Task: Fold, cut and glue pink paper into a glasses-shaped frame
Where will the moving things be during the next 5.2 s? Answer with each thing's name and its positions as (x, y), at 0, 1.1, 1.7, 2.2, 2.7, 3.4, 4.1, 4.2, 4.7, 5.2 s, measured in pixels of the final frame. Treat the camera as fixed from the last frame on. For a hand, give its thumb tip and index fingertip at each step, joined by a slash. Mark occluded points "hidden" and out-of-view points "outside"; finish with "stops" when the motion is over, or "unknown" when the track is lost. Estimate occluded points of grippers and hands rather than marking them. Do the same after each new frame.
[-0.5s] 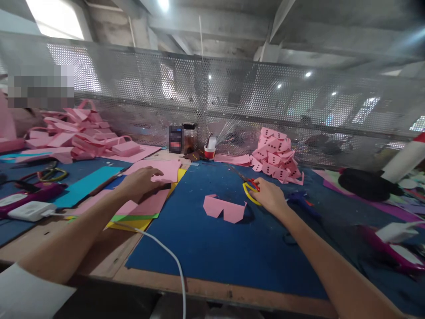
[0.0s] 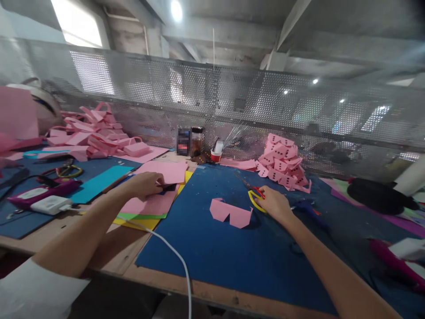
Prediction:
scissors with red and yellow handles: (254, 192) (256, 185) (266, 181) (251, 193) (243, 201) (251, 211) (248, 214) stops
brown paper sheet: (167, 188) (190, 164) (228, 203) (216, 219) (205, 224) (194, 205) stops
left hand: (163, 188)/(162, 184) (184, 160)/(185, 159) (225, 193)/(224, 190) (225, 206)/(231, 202) (226, 205)/(230, 201) (211, 187)/(213, 186) (211, 189)/(215, 188) unknown
right hand: (258, 198)/(260, 192) (257, 191)/(258, 188) (255, 190)/(258, 193) (242, 204)/(244, 201) (236, 213)/(242, 213) (250, 214)/(258, 219) (246, 217)/(254, 223) stops

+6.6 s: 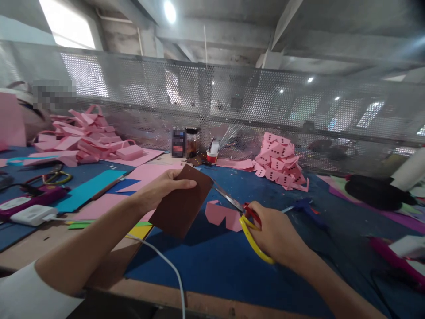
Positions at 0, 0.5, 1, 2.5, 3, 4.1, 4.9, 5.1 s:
brown paper sheet: (181, 201) (183, 204) (183, 204) (185, 209) stops
left hand: (196, 184)/(199, 184) (198, 187)/(202, 185) (198, 187)/(201, 186) (203, 194)/(208, 192) (202, 193)/(207, 192) (203, 190)/(206, 192) stops

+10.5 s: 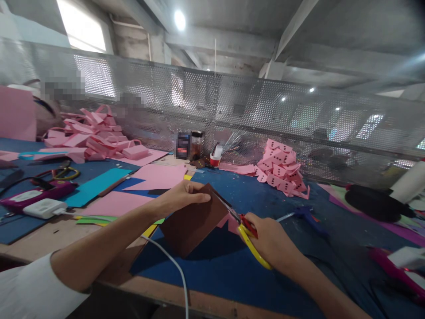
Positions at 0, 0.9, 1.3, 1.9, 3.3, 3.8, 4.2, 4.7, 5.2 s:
scissors with red and yellow handles: (240, 222) (240, 222) (240, 222) (240, 223) (240, 224) (240, 224) (240, 224) (247, 213) (246, 211)
brown paper sheet: (193, 220) (193, 220) (193, 220) (194, 221) (193, 228) (193, 228) (193, 228) (167, 190) (161, 192)
left hand: (212, 198)/(215, 202) (213, 199)/(217, 202) (214, 200)/(215, 204) (214, 200)/(215, 205) (215, 204)/(216, 209) (215, 204)/(217, 209) (215, 204)/(216, 209) (188, 171)/(190, 168) (190, 197)/(193, 191)
right hand: (242, 228)/(246, 229) (241, 229)/(245, 228) (241, 229)/(245, 229) (241, 229)/(246, 230) (243, 230)/(244, 230) (243, 229)/(243, 228) (243, 229)/(244, 228) (246, 217)/(251, 223) (246, 216)/(250, 220)

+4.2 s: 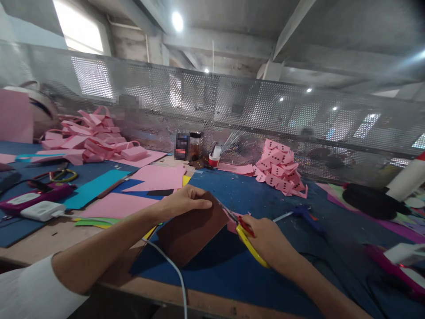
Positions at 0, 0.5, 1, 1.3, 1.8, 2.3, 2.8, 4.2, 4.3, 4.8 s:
scissors with red and yellow handles: (239, 223) (246, 212) (245, 210) (247, 207) (230, 194) (197, 181) (187, 181) stops
brown paper sheet: (193, 229) (166, 191) (161, 193) stops
thin brown paper strip: hidden hidden hidden hidden hidden (205, 209) (179, 183) (224, 178) (224, 180) (222, 181)
left hand: (214, 204)/(215, 209) (187, 171)/(188, 169) (190, 198)/(192, 191) (192, 216)/(199, 211) (203, 217)/(206, 217) (195, 209)/(196, 211) (197, 192)/(194, 196) (224, 183)/(222, 185) stops
right hand: (242, 228)/(243, 228) (245, 217)/(250, 223) (244, 215)/(249, 219) (246, 212)/(250, 215) (227, 197)/(238, 199) (198, 187)/(203, 185) (204, 170)/(202, 183) (224, 171)/(226, 183) (225, 171)/(225, 182) (224, 175)/(224, 180)

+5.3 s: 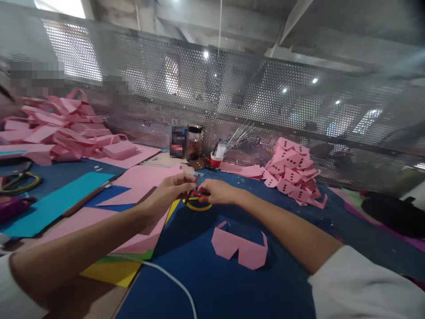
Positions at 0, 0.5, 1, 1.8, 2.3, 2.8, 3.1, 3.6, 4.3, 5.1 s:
scissors with red and yellow handles: (194, 197) (209, 181) (247, 197) (240, 203) (239, 204) (239, 205) (239, 204) (241, 205) (252, 235) (254, 260)
thin brown paper strip: (190, 192) (191, 191) (218, 189) (214, 184) (215, 185) (215, 185) (215, 185) (216, 186) (211, 214) (208, 215)
left hand: (198, 185)/(198, 184) (198, 186)/(197, 185) (218, 192)/(221, 190) (216, 184)/(216, 187) (216, 186)/(217, 189) (217, 186)/(217, 191) (218, 186)/(217, 191) (218, 187)/(217, 191) (213, 214)/(213, 213) (209, 220)/(208, 221)
right hand: (202, 200)/(201, 195) (213, 191)/(220, 189) (250, 210)/(253, 208) (245, 217)/(249, 214) (245, 218)/(247, 215) (244, 217)/(246, 214) (245, 217)/(248, 215) (246, 217)/(249, 216) (256, 239)/(259, 238) (255, 265)/(255, 259)

